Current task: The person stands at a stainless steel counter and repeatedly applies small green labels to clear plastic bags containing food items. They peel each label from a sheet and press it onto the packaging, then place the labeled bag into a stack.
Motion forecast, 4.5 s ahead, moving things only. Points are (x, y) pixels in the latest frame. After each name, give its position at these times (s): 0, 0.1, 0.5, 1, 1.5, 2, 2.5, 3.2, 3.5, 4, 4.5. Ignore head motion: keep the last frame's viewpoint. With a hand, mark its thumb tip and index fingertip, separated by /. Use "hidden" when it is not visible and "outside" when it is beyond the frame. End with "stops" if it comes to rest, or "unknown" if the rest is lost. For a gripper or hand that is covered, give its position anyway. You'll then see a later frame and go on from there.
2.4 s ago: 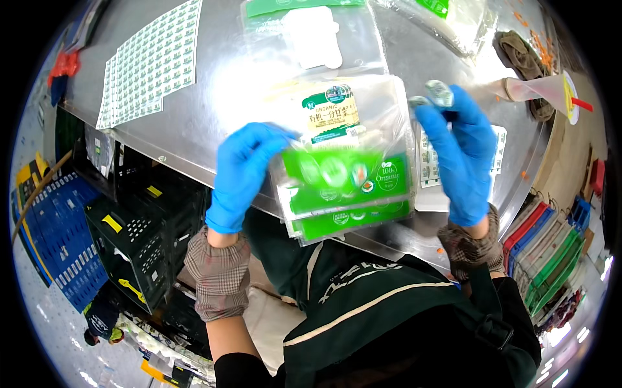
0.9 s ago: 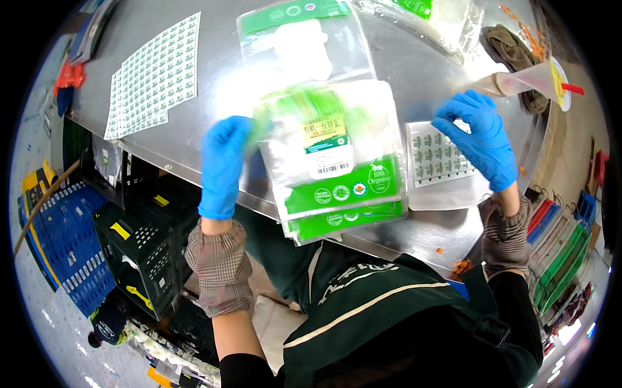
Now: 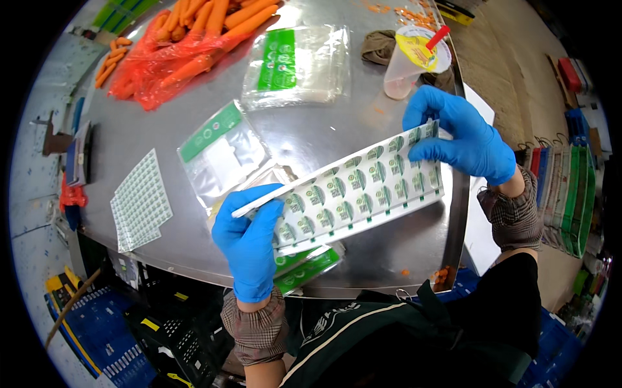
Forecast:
white sheet of round green labels: (350, 192) (325, 207) (271, 245) (269, 248) (335, 218) (339, 191) stops
clear bag with green band: (277, 179) (277, 179) (277, 179) (277, 179) (277, 179) (258, 237) (213, 174) hidden hidden hidden hidden
clear bag with green band: hidden hidden hidden hidden hidden hidden hidden (256, 234) (198, 202) (200, 189) hidden
clear bag with green band: hidden hidden hidden hidden hidden hidden hidden hidden (255, 237) (251, 219) (218, 169)
left hand: (274, 204)/(268, 192) (240, 217)/(233, 211) (206, 217)/(209, 209) (218, 218)/(221, 206) (273, 177)/(279, 177) (250, 263)/(245, 252) (247, 265)/(241, 254) (247, 255)/(242, 247) (189, 237)/(192, 232) (221, 239)/(223, 238) (241, 250)/(238, 244)
right hand: (409, 145)/(410, 132) (398, 156)/(403, 141) (367, 155)/(370, 156) (287, 185)/(231, 169) (316, 118)/(294, 83) (266, 222)/(240, 202) (273, 221)/(256, 207) (270, 220)/(273, 207) (274, 217)/(275, 208) (263, 200)/(275, 204) (280, 201)/(293, 198)

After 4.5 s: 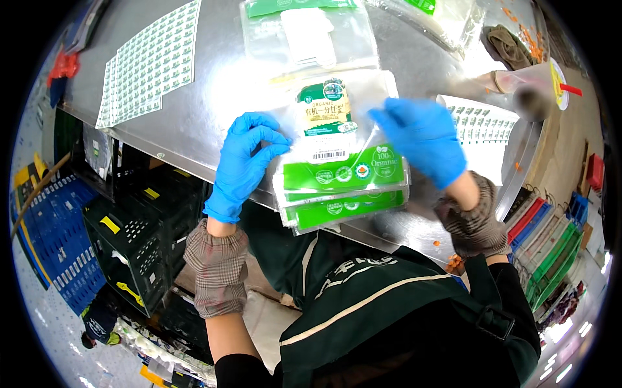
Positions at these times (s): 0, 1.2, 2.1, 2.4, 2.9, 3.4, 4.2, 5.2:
white sheet of round green labels: (482, 139) (489, 151) (455, 142) (455, 142) (455, 142) (455, 142) (455, 142) (452, 156)
clear bag with green band: (332, 134) (305, 35) (305, 35) (305, 35) hidden hidden hidden hidden
clear bag with green band: hidden (347, 122) (335, 130) (331, 121) (301, 31) hidden hidden hidden
clear bag with green band: hidden hidden hidden hidden (329, 129) (305, 34) hidden hidden
clear bag with green band: hidden hidden hidden hidden hidden (330, 131) (310, 33) hidden
left hand: (282, 151)/(282, 142) (451, 107)/(447, 104) (290, 175)/(298, 146) (268, 138)/(271, 138) (267, 138)/(268, 135) (278, 152)/(278, 145) (291, 159)/(290, 147) (233, 48)/(219, 31)
right hand: (377, 112)/(389, 116) (484, 107)/(481, 85) (351, 126)/(342, 87) (406, 119)/(432, 82) (400, 138)/(425, 104) (384, 122)/(390, 113) (367, 127)/(375, 131) (478, 121)/(482, 112)

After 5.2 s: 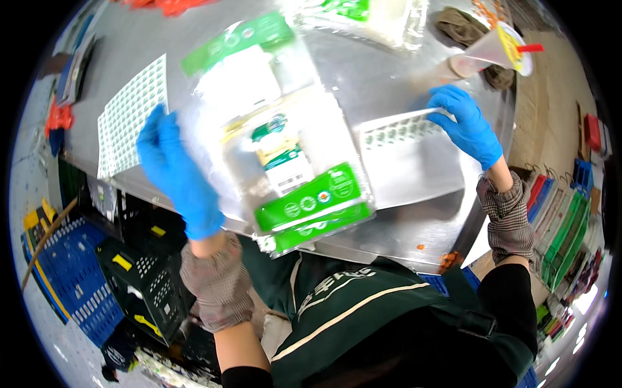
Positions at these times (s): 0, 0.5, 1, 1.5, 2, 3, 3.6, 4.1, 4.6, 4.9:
white sheet of round green labels: (410, 158) (466, 129) (454, 161) (425, 159) (424, 153) (392, 152) stops
clear bag with green band: (292, 160) (292, 160) (292, 160) (292, 160) (292, 160) (278, 171) (243, 84) hidden hidden hidden
clear bag with green band: hidden hidden hidden hidden hidden hidden (284, 167) (246, 81) hidden hidden
clear bag with green band: hidden hidden hidden hidden hidden hidden hidden (284, 167) (254, 137) (229, 98)
left hand: (177, 120)/(166, 104) (367, 101)/(364, 89) (379, 106)/(377, 100) (375, 96)/(370, 93) (372, 92)/(371, 97) (262, 204)/(259, 191) (251, 198)/(248, 192) (257, 204)/(251, 188) (199, 178)/(199, 166) (255, 162)/(237, 121)
right hand: (431, 114)/(433, 103) (510, 114)/(504, 101) (497, 135)/(502, 124) (455, 117)/(446, 84) (448, 116)/(428, 91) (307, 163)/(284, 137) (310, 155)/(301, 128) (304, 165)/(303, 150) (303, 170)/(314, 168) (301, 185)/(302, 174)

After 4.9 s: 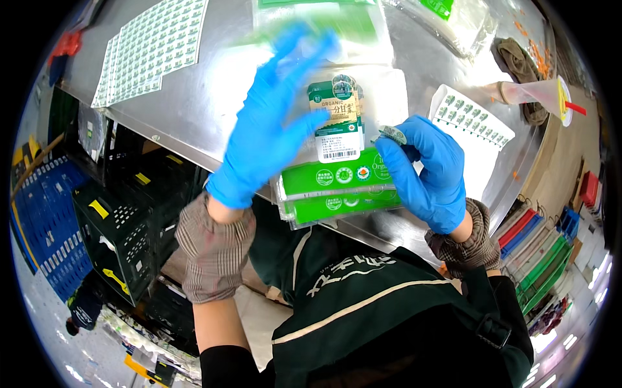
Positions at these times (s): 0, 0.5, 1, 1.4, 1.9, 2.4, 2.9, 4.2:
white sheet of round green labels: (473, 134) (473, 134) (473, 134) (471, 157) (464, 170) (464, 178) (431, 161) (431, 161)
clear bag with green band: (340, 134) (343, 125) (329, 26) hidden hidden hidden hidden hidden
clear bag with green band: hidden hidden (336, 128) (338, 17) (338, 17) (338, 17) (338, 17) hidden
left hand: (323, 109)/(326, 56) (281, 127)/(284, 121) (287, 146)/(289, 135) (361, 55)/(344, 24) (459, 115)/(453, 114) (454, 102)/(452, 109) (437, 79)/(430, 76) (293, 148)/(292, 135)
right hand: (373, 151)/(378, 140) (418, 119)/(419, 128) (392, 118)/(404, 127) (482, 131)/(486, 116) (490, 135)/(494, 133) (472, 109)/(467, 74) (469, 123)/(478, 78) (457, 125)/(494, 106)

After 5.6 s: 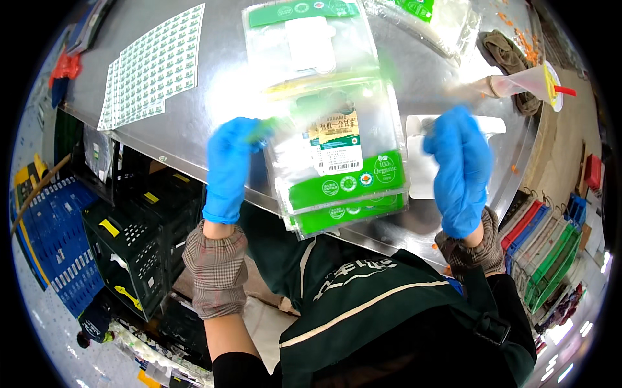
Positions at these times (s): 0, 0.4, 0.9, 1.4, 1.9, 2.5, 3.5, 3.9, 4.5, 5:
white sheet of round green labels: (424, 163) (424, 163) (448, 157) (475, 141) (481, 151) (418, 162) (450, 159) (463, 162) stops
clear bag with green band: (326, 102) (314, 42) hidden hidden hidden hidden hidden hidden hidden hidden
clear bag with green band: (340, 155) (336, 139) (312, 36) (312, 36) (312, 36) (312, 36) (312, 36) (312, 36) (312, 36) hidden
clear bag with green band: hidden hidden hidden hidden hidden hidden hidden (350, 146) (333, 131) (311, 32)
left hand: (258, 134)/(261, 126) (290, 162)/(290, 151) (435, 156)/(450, 83) (448, 117)/(443, 88) (390, 127)/(379, 91) (355, 88)/(353, 78) (413, 91)/(408, 89) (337, 140)/(334, 111) (274, 147)/(276, 142) (285, 167)/(288, 156)
right hand: (420, 129)/(419, 132) (382, 138)/(396, 144) (500, 140)/(498, 131) (561, 158)/(554, 152) (562, 157)/(556, 142) (530, 155)/(532, 149) (511, 146)/(520, 110) (433, 144)/(444, 86) (393, 127)/(406, 89) (365, 138)/(364, 103)

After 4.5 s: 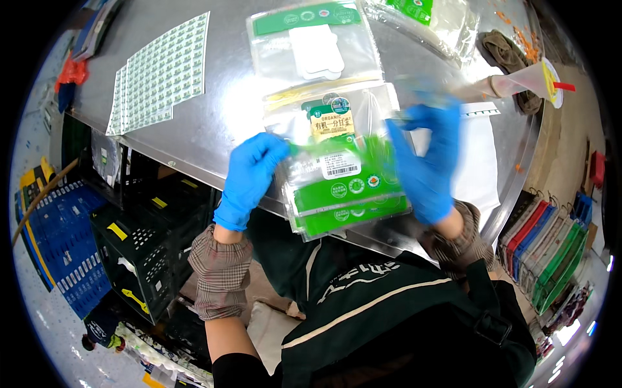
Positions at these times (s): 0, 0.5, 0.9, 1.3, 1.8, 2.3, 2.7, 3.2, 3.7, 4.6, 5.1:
white sheet of round green labels: (472, 160) (472, 160) (472, 160) (472, 160) (472, 160) (453, 169) (468, 175) (471, 183) (478, 187) (411, 214) (411, 214)
clear bag with green band: (338, 136) (315, 40) hidden hidden hidden hidden hidden hidden hidden hidden hidden
clear bag with green band: hidden (336, 142) (317, 42) hidden hidden hidden hidden hidden hidden hidden hidden
clear bag with green band: hidden hidden (336, 144) (310, 71) hidden hidden hidden hidden hidden hidden hidden
clear bag with green band: hidden hidden hidden (337, 150) (297, 70) hidden hidden hidden hidden hidden hidden
clear bag with green band: hidden hidden hidden hidden (338, 148) (318, 78) (313, 46) (313, 46) (313, 46) (313, 46) hidden
clear bag with green band: hidden hidden hidden hidden hidden (346, 140) (346, 140) (346, 140) (346, 140) (341, 138) (315, 40)
left hand: (282, 151)/(283, 146) (293, 171)/(295, 160) (294, 177)/(290, 162) (254, 144)/(257, 140) (235, 130)/(240, 125) (254, 120)/(261, 119) (441, 136)/(437, 111) (439, 129)/(434, 123) (444, 141)/(443, 127) (287, 152)/(290, 148) (289, 159)/(289, 154)
right hand: (395, 131)/(406, 93) (369, 141)/(368, 107) (359, 147)/(367, 129) (365, 148)/(374, 144) (382, 143)/(389, 156) (452, 127)/(455, 116) (480, 137)/(480, 131) (480, 141)/(486, 139) (462, 121)/(453, 86) (400, 124)/(416, 87) (393, 136)/(406, 105)

